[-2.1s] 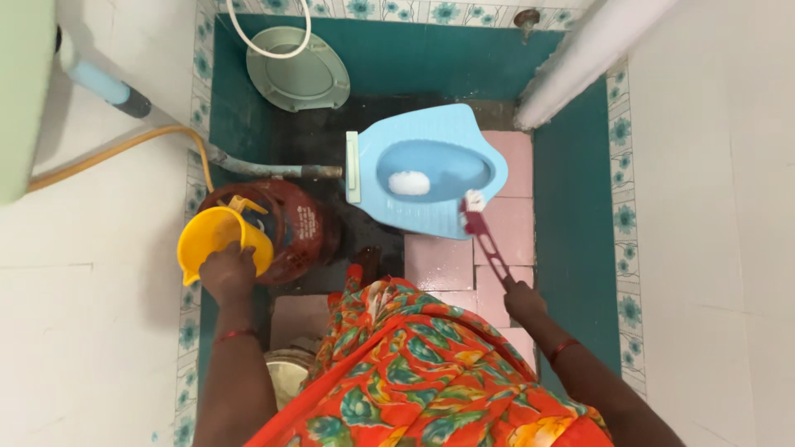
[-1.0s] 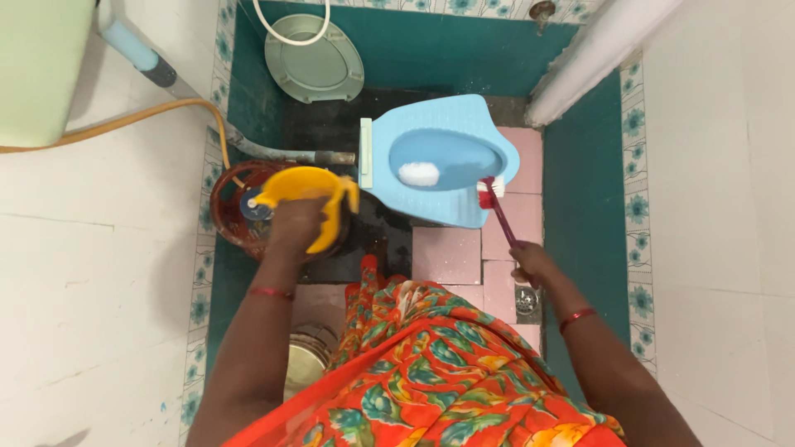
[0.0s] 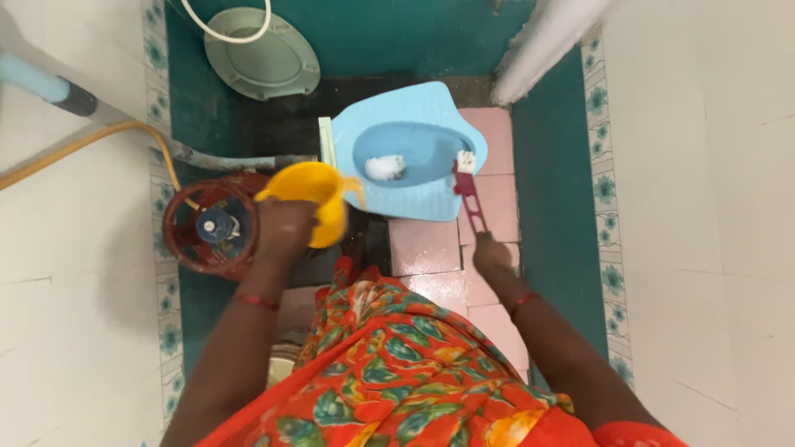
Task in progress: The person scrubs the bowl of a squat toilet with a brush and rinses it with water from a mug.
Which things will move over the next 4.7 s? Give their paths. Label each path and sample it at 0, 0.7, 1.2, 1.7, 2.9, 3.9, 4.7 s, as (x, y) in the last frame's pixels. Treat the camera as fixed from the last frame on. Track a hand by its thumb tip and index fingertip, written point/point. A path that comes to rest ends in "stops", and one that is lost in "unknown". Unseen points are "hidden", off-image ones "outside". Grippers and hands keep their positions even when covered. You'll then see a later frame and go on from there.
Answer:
yellow plastic mug: (308, 202) (198, 228) (199, 231) (202, 230) stops
maroon toilet brush with white bristles: (472, 199) (472, 189) (387, 207) (406, 214) (469, 191) (450, 144) (460, 142)
left hand: (314, 221)/(315, 214) (212, 230)/(198, 232) (222, 228)/(213, 228) (227, 225)/(212, 227) (228, 222)/(210, 226) (224, 222)/(219, 230) (223, 223)/(218, 230)
right hand: (483, 242)/(483, 237) (495, 224)/(496, 222) (434, 240)/(416, 230) (431, 253)/(428, 250) (493, 224)/(499, 217) (448, 145)/(449, 146) (492, 164)/(490, 161)

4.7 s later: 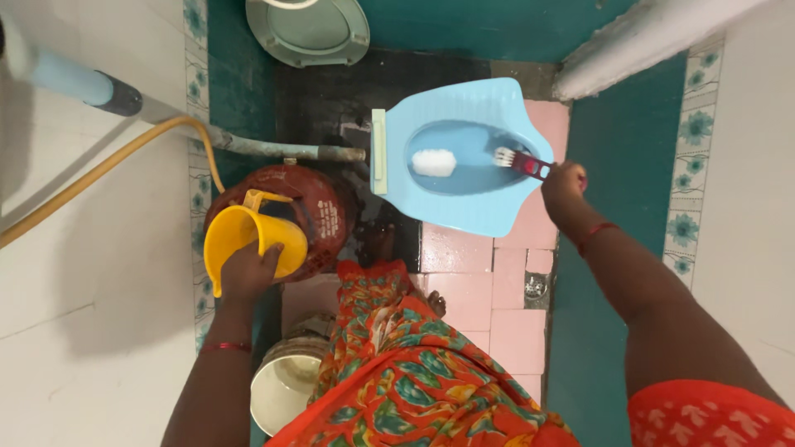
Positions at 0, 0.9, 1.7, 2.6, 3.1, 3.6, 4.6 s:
maroon toilet brush with white bristles: (534, 166) (501, 167) (500, 166) (471, 154) (519, 174) (438, 188) hidden
right hand: (568, 199)/(565, 194) (486, 184)/(489, 179) (487, 179)/(486, 178) (456, 179)/(456, 173) (541, 206)/(542, 191) (475, 201)/(475, 199) unknown

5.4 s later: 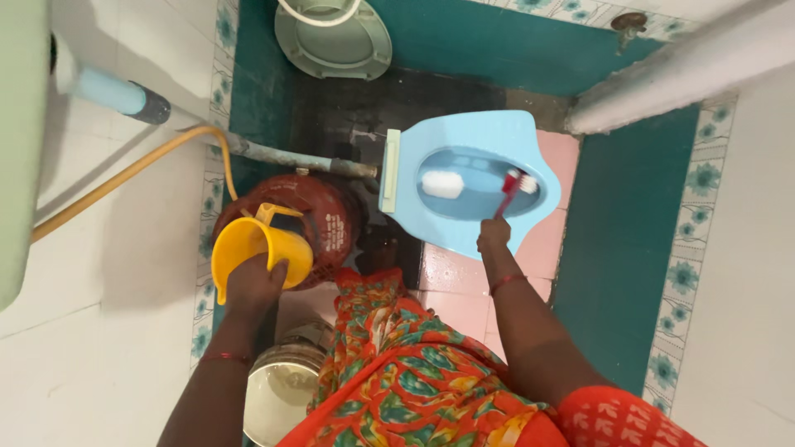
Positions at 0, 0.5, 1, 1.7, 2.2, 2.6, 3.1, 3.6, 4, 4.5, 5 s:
yellow plastic mug: (261, 253) (257, 241) (482, 265) (529, 223) (250, 263) (256, 256) (250, 247) stops
maroon toilet brush with white bristles: (508, 197) (519, 213) (536, 247) (568, 265) (544, 278) (539, 272) (544, 288) (460, 276) (536, 267) (466, 262) (453, 263)
left hand: (285, 263)/(278, 262) (293, 258)/(277, 247) (513, 234)/(516, 225) (517, 208)/(514, 180) (274, 278)/(273, 265) (277, 281)/(277, 275) (271, 264)/(267, 260) (271, 266)/(267, 259) stops
right hand: (486, 220)/(490, 212) (510, 248)/(508, 234) (547, 267)/(541, 259) (570, 299)/(569, 277) (559, 324)/(559, 299) (564, 335)/(566, 307) (571, 338)/(563, 311) (492, 331)/(482, 307) (548, 317)/(542, 300) (495, 315)/(487, 292) (475, 321)/(464, 298)

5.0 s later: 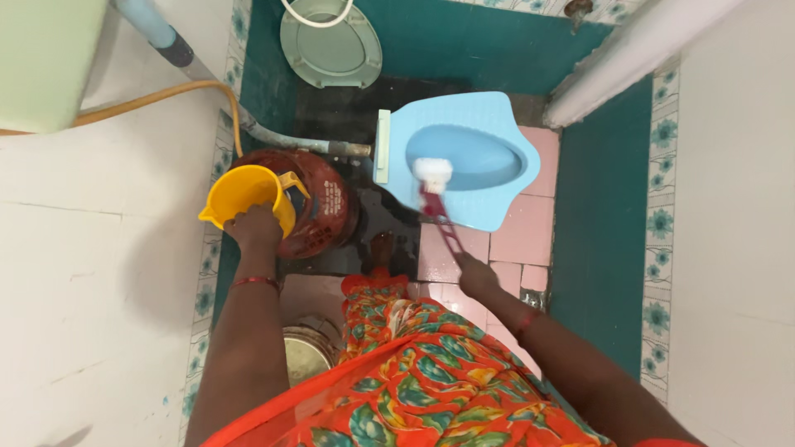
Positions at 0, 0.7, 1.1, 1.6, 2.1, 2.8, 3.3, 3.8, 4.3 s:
maroon toilet brush with white bristles: (442, 220) (461, 208) (469, 195) (431, 189) (520, 142) (412, 184) (495, 132) (454, 141) (516, 199)
left hand: (272, 223)/(269, 212) (276, 224)/(275, 212) (282, 223)/(279, 210) (288, 215)/(280, 219) (293, 207)/(284, 220) (292, 203)/(283, 217) (292, 205)/(281, 219) (293, 207)/(281, 218) (290, 211)/(268, 200)
right hand: (468, 273)/(456, 254) (479, 252)/(473, 237) (499, 222)/(484, 212) (453, 221)/(451, 220) (519, 132)/(520, 128) (453, 254)/(441, 226) (490, 175)/(491, 164) (468, 184)/(466, 171) (509, 239)/(516, 232)

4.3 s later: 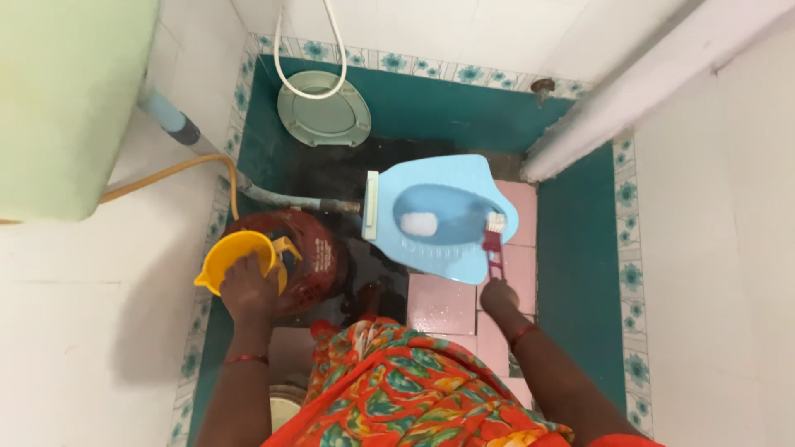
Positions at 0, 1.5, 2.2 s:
yellow plastic mug: (242, 263) (234, 287) (246, 304)
maroon toilet brush with white bristles: (494, 252) (432, 280) (430, 279)
left hand: (278, 269)/(258, 260) (273, 328)/(254, 302) (231, 290)/(220, 268)
right hand: (490, 291)/(496, 283) (462, 321)/(454, 306) (456, 309)/(448, 299)

